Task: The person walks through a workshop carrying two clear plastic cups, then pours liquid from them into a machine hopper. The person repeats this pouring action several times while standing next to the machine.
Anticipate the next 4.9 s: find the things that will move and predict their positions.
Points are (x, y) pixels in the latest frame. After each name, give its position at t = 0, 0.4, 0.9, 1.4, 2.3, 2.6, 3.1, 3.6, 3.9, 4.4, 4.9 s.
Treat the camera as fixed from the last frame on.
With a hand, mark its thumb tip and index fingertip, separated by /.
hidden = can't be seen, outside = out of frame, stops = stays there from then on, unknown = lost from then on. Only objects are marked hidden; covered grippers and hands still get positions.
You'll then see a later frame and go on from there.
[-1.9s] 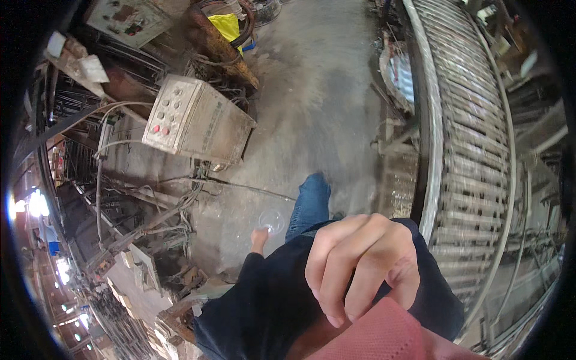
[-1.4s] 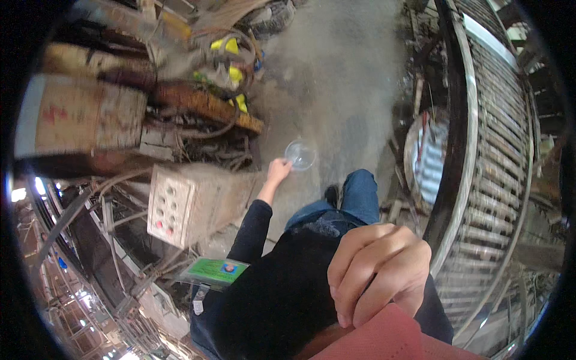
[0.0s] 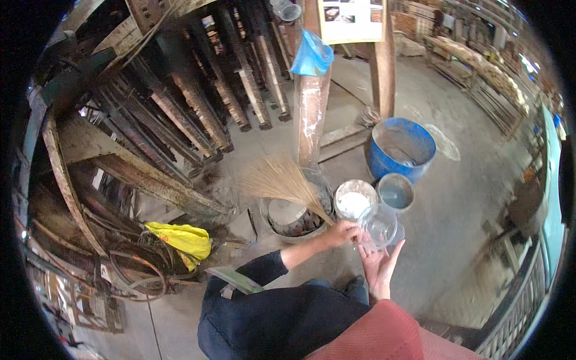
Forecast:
clear plastic cup: (380, 228) (391, 162) (390, 138) (391, 138) (298, 302) hidden hidden hidden hidden outside outside
clear plastic cup: (285, 9) (285, 9) (288, 7) outside outside hidden hidden hidden hidden outside outside
left hand: (362, 226)/(362, 235) (347, 122)/(345, 126) outside outside outside unknown
right hand: (404, 242)/(380, 232) (410, 161)/(392, 161) (409, 135)/(394, 137) (407, 134)/(391, 136) (296, 284)/(292, 299) unknown

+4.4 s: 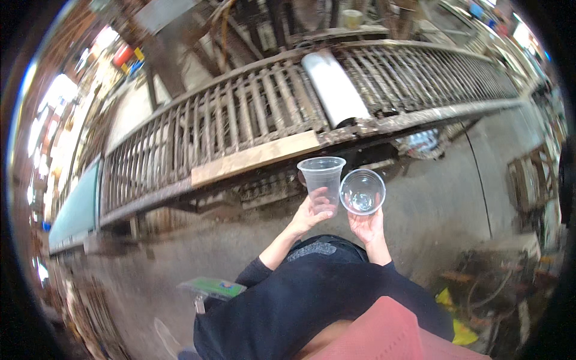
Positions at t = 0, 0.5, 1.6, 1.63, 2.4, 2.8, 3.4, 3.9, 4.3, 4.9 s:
clear plastic cup: (363, 193) (357, 186) (284, 204) (283, 205) (302, 197) (328, 203) (384, 202) (375, 187) (367, 179) (367, 195)
clear plastic cup: (322, 183) (311, 183) (242, 216) (241, 219) (249, 207) (280, 197) (335, 198) (347, 216) (348, 208) (341, 227)
left hand: (332, 214)/(326, 189) (332, 216)/(315, 182) (270, 235)/(248, 214) (269, 236)/(247, 216) (283, 235)/(255, 200) (258, 200)/(271, 182) (325, 182)/(329, 177) (349, 208)/(355, 203) (352, 200)/(359, 196) (347, 212)/(353, 208)
right hand: (380, 194)/(358, 190) (378, 185)/(350, 181) (286, 191)/(258, 203) (284, 191)/(257, 203) (306, 186)/(275, 193) (347, 186)/(312, 186) (404, 214)/(384, 201) (394, 202)/(376, 195) (381, 203)/(365, 206) (357, 215)/(361, 204)

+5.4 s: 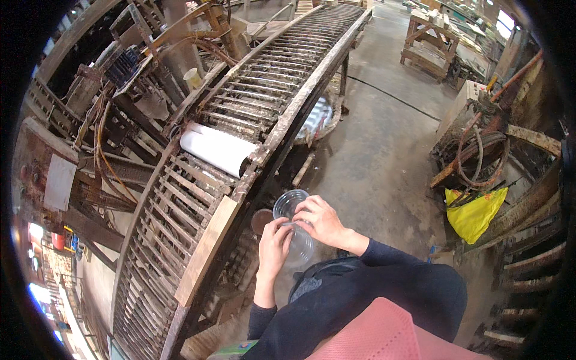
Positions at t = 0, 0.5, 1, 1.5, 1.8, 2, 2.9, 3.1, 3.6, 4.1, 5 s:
clear plastic cup: (292, 207) (300, 206) (286, 209) (291, 203) (292, 203) (291, 201) (297, 199) (295, 200) (297, 198) (294, 198) (305, 181)
clear plastic cup: (296, 246) (294, 249) (295, 251) (303, 243) (305, 241) (305, 237) (309, 235) (310, 235) (314, 233) (311, 234) (314, 215)
left hand: (292, 234)/(291, 228) (287, 233)/(286, 228) (285, 235)/(283, 230) (291, 228)/(287, 223) (292, 226)/(288, 223) (291, 225)/(285, 221) (296, 222)/(294, 212) (295, 222)/(294, 212) (300, 224)/(298, 212) (300, 226)/(298, 213) (295, 237)/(276, 222)
right hand: (301, 223)/(298, 218) (306, 216)/(305, 212) (297, 224)/(297, 219) (303, 226)/(302, 215) (304, 223)/(303, 214) (304, 220)/(305, 212) (309, 219)/(311, 211) (309, 219)/(310, 210) (312, 218)/(311, 209) (312, 218)/(308, 210) (323, 202)/(316, 194)

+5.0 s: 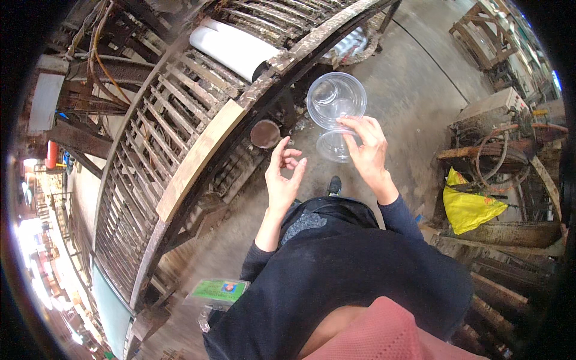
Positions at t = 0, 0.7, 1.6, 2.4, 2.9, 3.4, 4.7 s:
clear plastic cup: (337, 102) (384, 98) (384, 92) (395, 96) (408, 105) (387, 108) (303, 94)
clear plastic cup: (336, 144) (367, 138) (367, 130) (376, 131) (386, 138) (370, 145) (293, 145)
left hand: (304, 162)/(288, 139) (308, 165)/(302, 149) (290, 147)/(298, 144) (297, 134)/(302, 128) (237, 69)/(238, 45) (191, 31)/(185, 12) (181, 44)/(182, 34)
right hand: (349, 133)/(345, 121) (380, 123)/(384, 116) (377, 119)/(382, 111) (386, 121)/(392, 113) (401, 128)/(405, 122) (384, 131)/(388, 123) (306, 125)/(308, 115)

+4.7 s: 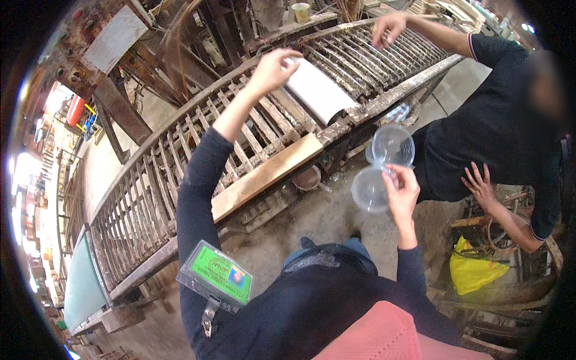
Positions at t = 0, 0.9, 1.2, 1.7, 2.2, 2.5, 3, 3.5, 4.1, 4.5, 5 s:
clear plastic cup: (392, 148) (305, 50) (302, 42) (300, 104) (296, 137) (282, 148) (296, 159) (287, 146) (345, 176) (414, 194) (442, 220)
clear plastic cup: (373, 189) (247, 64) (246, 57) (218, 100) (187, 176) (190, 169) (200, 168) (200, 170) (253, 156) (323, 186) (383, 202)
left hand: (302, 64)/(303, 56) (232, 56)/(232, 58) (231, 52)/(232, 55) (201, 101)/(206, 97) (172, 182)/(175, 173) (177, 182)/(177, 169) (187, 180)/(188, 168) (186, 180)/(189, 170) (235, 163)/(239, 152) (301, 192)/(302, 178) (367, 208)/(367, 194)
right hand: (387, 174)/(391, 167) (321, 44)/(316, 39) (315, 38)/(316, 35) (319, 100)/(320, 90) (314, 150)/(319, 136) (299, 163)/(306, 148) (314, 176)/(321, 161) (304, 164)/(310, 150) (359, 200)/(368, 186) (426, 217)/(431, 202) (451, 239)/(454, 226)

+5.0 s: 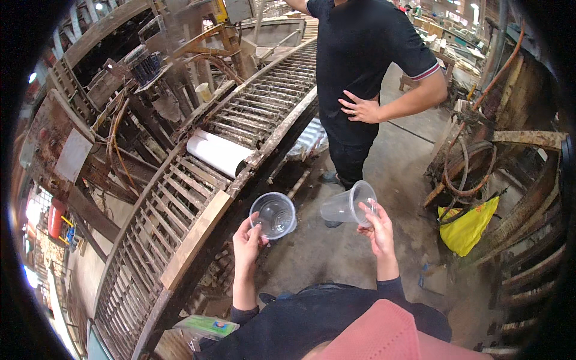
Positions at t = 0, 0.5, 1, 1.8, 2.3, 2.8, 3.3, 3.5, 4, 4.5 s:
clear plastic cup: (350, 204) (350, 207) (353, 210) (354, 212) (354, 214) (348, 219) (327, 221) (320, 222) (267, 242) (268, 290)
clear plastic cup: (274, 216) (278, 222) (281, 224) (287, 226) (302, 234) (299, 244) (278, 251) (258, 253) (222, 263) (210, 271)
left hand: (259, 226)/(258, 216) (265, 232)/(263, 221) (267, 234)/(265, 222) (274, 236)/(271, 225) (287, 245)/(285, 232) (285, 254)/(282, 241) (264, 263)/(261, 251) (246, 266)/(243, 254) (208, 269)/(211, 258) (196, 275)/(199, 265)
right hand: (370, 215)/(370, 202) (368, 215)/(368, 203) (370, 220)/(371, 207) (372, 219)/(373, 207) (370, 221)/(371, 208) (364, 224)/(364, 211) (348, 226)/(347, 212) (338, 226)/(339, 212) (281, 258)/(290, 245) (275, 309)/(289, 297)

